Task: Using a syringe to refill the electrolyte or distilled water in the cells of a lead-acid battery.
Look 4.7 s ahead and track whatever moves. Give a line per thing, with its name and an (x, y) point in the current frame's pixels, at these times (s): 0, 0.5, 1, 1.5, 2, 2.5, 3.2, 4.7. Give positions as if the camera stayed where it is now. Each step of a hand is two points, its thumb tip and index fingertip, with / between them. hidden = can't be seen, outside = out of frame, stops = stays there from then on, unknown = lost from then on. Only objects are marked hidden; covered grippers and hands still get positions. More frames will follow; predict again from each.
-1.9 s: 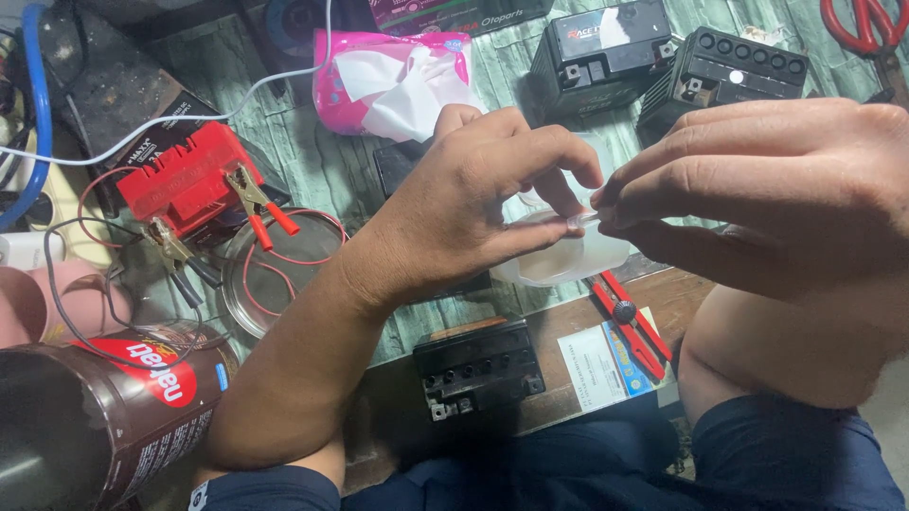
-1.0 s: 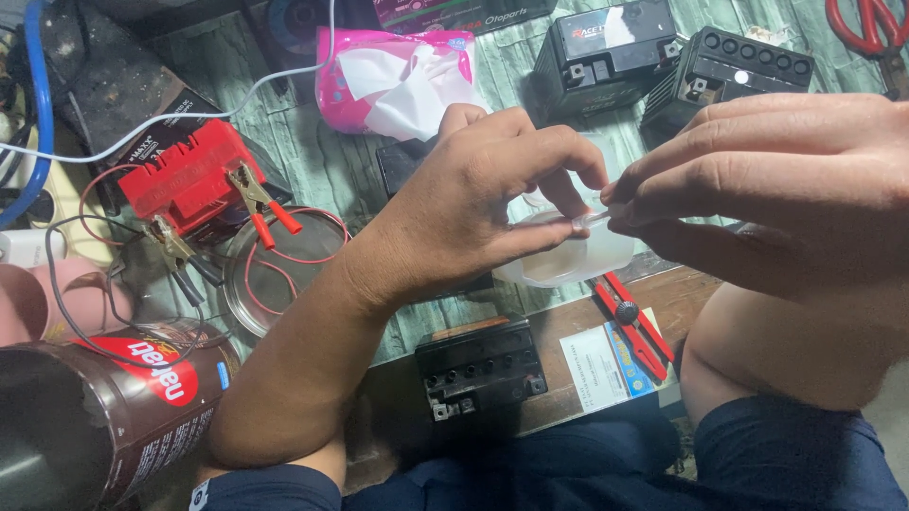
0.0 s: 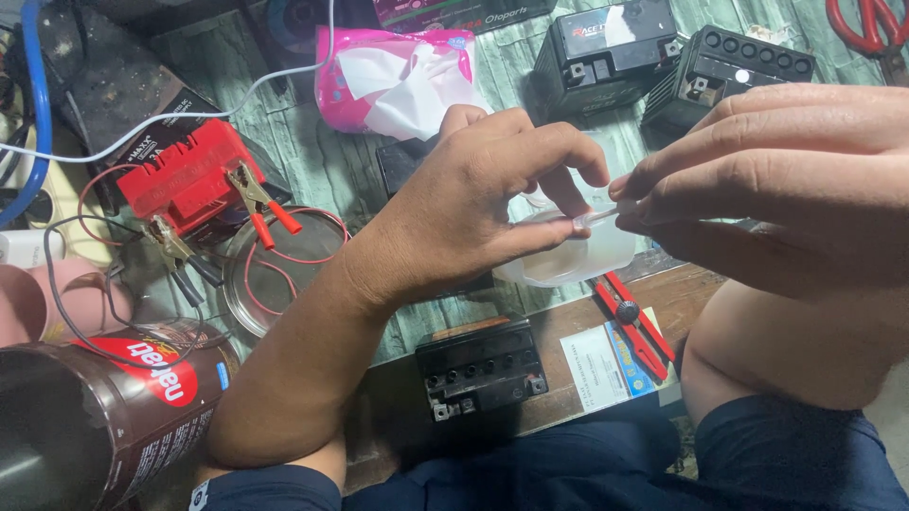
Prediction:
thin clear syringe with white plunger: (587, 220) (588, 220) (589, 220) (588, 220) (589, 219) (590, 219) (587, 215) (683, 147)
left hand: (585, 232)/(597, 192) (584, 232)/(596, 192) (581, 233)/(597, 192) (583, 234)/(598, 194) (584, 233)/(595, 196) (582, 231)/(592, 194) (581, 225)/(593, 191) (531, 191)/(568, 180)
right hand: (630, 245)/(630, 211) (640, 244)/(638, 209) (652, 242)/(643, 210) (656, 240)/(651, 211) (660, 247)/(659, 212) (650, 237)/(667, 207) (622, 220)/(654, 179) (704, 117)/(711, 114)

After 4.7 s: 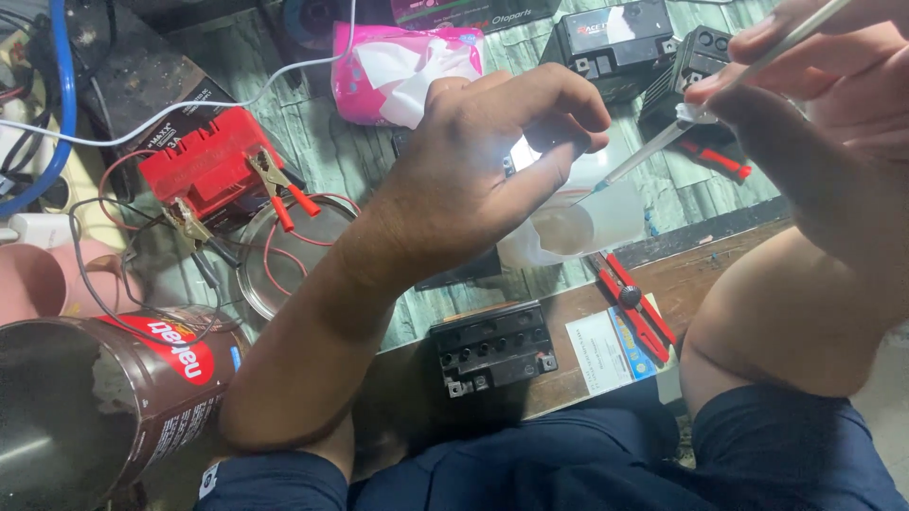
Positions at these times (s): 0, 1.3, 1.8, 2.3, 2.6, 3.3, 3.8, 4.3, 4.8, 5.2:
thin clear syringe with white plunger: (689, 121) (646, 351) (638, 356) (626, 354) (618, 349) (606, 341) (611, 336) (608, 333) stops
left hand: (558, 148)/(594, 135) (626, 399)/(683, 323) (635, 373)/(683, 318) (605, 360)/(659, 315) (604, 356)/(647, 318) (596, 358)/(616, 306) (607, 343)/(597, 318) (606, 344)/(601, 322) (603, 339)/(602, 307) (603, 335)/(603, 302)
right hand: (709, 92)/(715, 90) (666, 331)/(742, 301) (628, 352)/(784, 358) (612, 357)/(749, 353) (603, 342)/(728, 353) (604, 341)/(703, 339) (604, 332)/(707, 325) (606, 336)/(705, 326) (607, 332)/(702, 317) (606, 323)/(697, 307)

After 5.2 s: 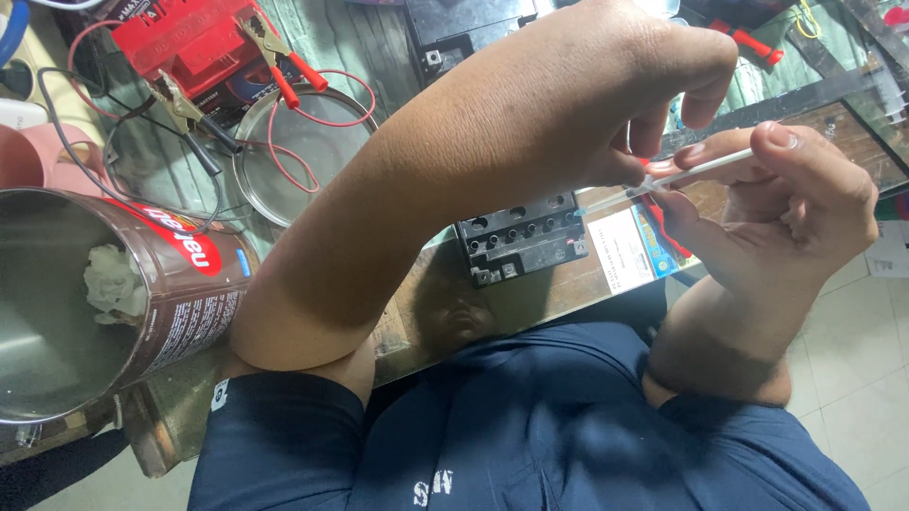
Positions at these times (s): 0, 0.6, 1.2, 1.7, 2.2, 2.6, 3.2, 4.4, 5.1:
thin clear syringe with white plunger: (660, 182) (656, 184) (653, 186) (648, 187) (642, 189) (639, 192) (635, 194) (626, 194) (697, 174)
left hand: (662, 183)/(677, 124) (664, 186)/(672, 127) (659, 185)/(673, 125) (660, 182)/(674, 130) (658, 181)/(672, 131) (655, 180)/(671, 132) (657, 179)/(671, 133) (658, 184)/(663, 131) (672, 172)/(703, 140)
right hand: (648, 195)/(768, 141) (651, 191)/(748, 144) (648, 189)/(732, 149) (649, 189)/(714, 153) (647, 185)/(704, 158) (646, 187)/(694, 166) (652, 179)/(682, 169) (650, 178)/(671, 171) (680, 192)/(763, 147)

